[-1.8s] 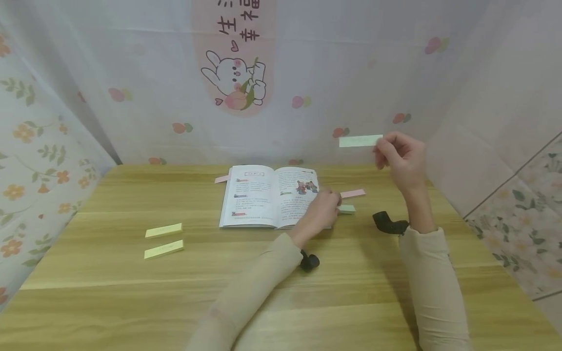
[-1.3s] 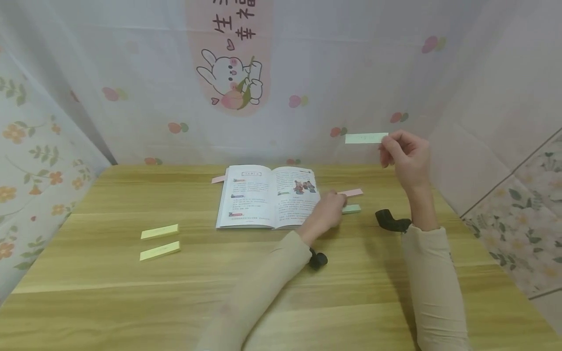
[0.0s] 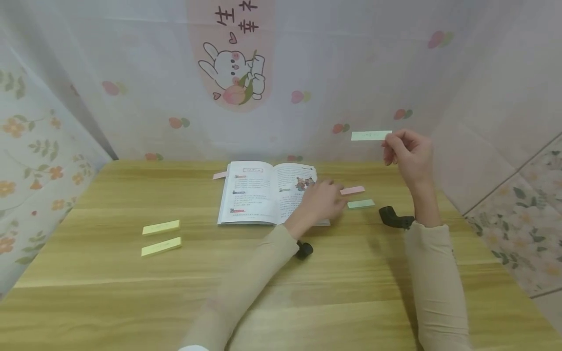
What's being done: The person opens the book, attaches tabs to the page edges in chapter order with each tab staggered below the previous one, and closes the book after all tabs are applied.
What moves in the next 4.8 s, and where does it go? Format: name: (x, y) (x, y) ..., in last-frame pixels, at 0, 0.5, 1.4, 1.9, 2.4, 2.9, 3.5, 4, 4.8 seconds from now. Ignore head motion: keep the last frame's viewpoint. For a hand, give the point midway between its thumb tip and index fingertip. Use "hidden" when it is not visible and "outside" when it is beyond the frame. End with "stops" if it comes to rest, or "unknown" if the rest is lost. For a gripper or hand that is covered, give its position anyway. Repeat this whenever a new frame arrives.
light green sticky tab: (371, 136) (358, 141) (329, 161) (327, 172) (326, 179) (327, 181) (327, 182) (328, 183) hidden
left hand: (349, 196) (327, 194) (302, 194) (309, 192) (313, 192) (317, 191) stops
right hand: (390, 140) (375, 145) (344, 165) (340, 175) (340, 181) (340, 184) (340, 185) (343, 182) (324, 188)

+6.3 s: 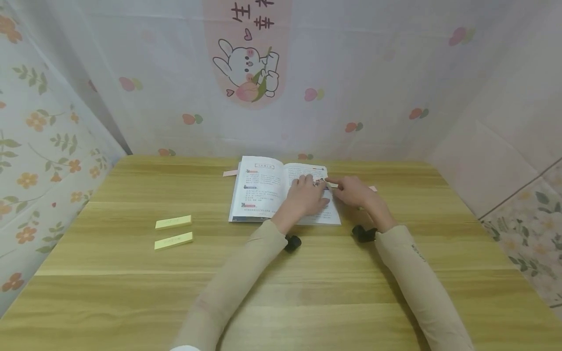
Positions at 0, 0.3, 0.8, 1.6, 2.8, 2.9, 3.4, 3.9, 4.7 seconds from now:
left hand: (331, 191) (329, 190) (314, 193) (286, 202) unknown
right hand: (333, 184) (330, 179) (324, 182) (323, 203) (330, 212) (329, 213) (326, 212) (323, 213) (319, 210)

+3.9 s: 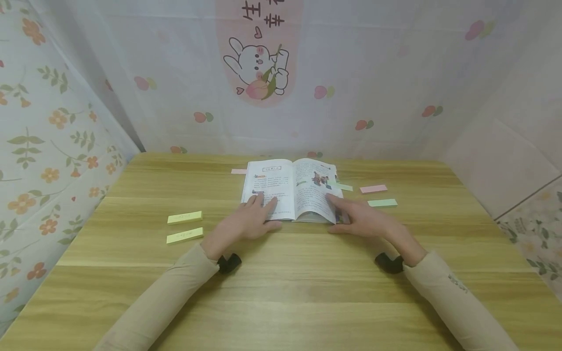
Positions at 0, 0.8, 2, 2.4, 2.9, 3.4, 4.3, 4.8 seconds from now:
light green sticky tab: (343, 186) (338, 186) (325, 188) (327, 189) (343, 181) (341, 154) (320, 137) (295, 141)
right hand: (331, 212) (327, 209) (314, 206) (316, 201) (328, 192) (327, 191) (323, 175) (306, 176)

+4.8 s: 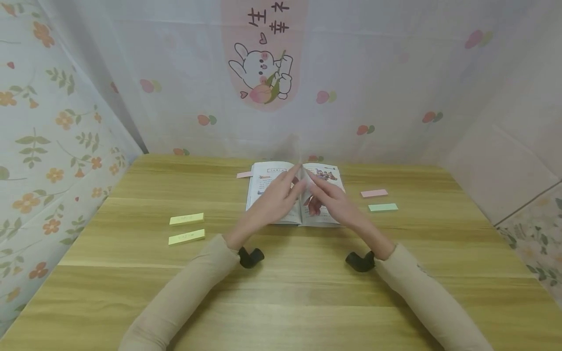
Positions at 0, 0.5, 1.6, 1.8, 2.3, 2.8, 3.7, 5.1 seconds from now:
light green sticky tab: (298, 144) (289, 139) (257, 153) (251, 162) (246, 173) (241, 186) stops
left hand: (307, 171) (304, 167) (270, 178) (266, 185) (261, 200) (265, 206) (281, 206) (280, 208)
right hand: (309, 179) (300, 191) (297, 206) (296, 207) (295, 208) (293, 210) (294, 204) (293, 179)

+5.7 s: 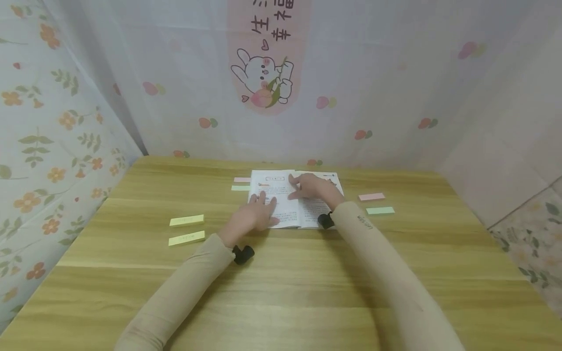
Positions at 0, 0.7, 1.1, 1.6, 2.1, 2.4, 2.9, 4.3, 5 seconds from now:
right hand: (291, 187) (291, 196) (292, 202) (293, 205) (296, 211) stops

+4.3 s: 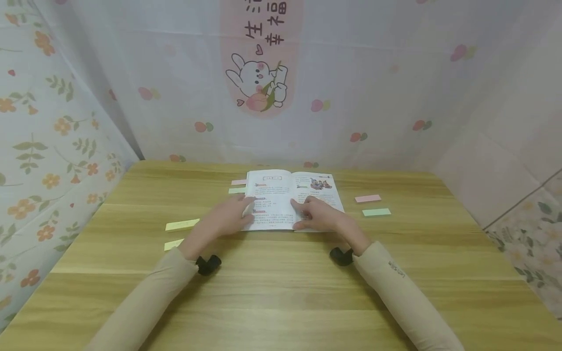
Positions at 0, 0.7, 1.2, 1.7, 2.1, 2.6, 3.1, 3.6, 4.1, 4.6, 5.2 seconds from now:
yellow sticky tab pad: (183, 225) (183, 225) (183, 225) (183, 225) (184, 224) (188, 211) (195, 203) (208, 194) (224, 194) (237, 195) (254, 196)
left hand: (256, 209) (228, 210) (215, 211) (203, 219) (182, 226) (186, 214) (194, 203) (207, 198) (220, 200) (235, 198) (252, 200)
right hand: (295, 215) (295, 215) (295, 216) (296, 216) (295, 216) (295, 216) (295, 215) (295, 215) (295, 215) (294, 212) (289, 199)

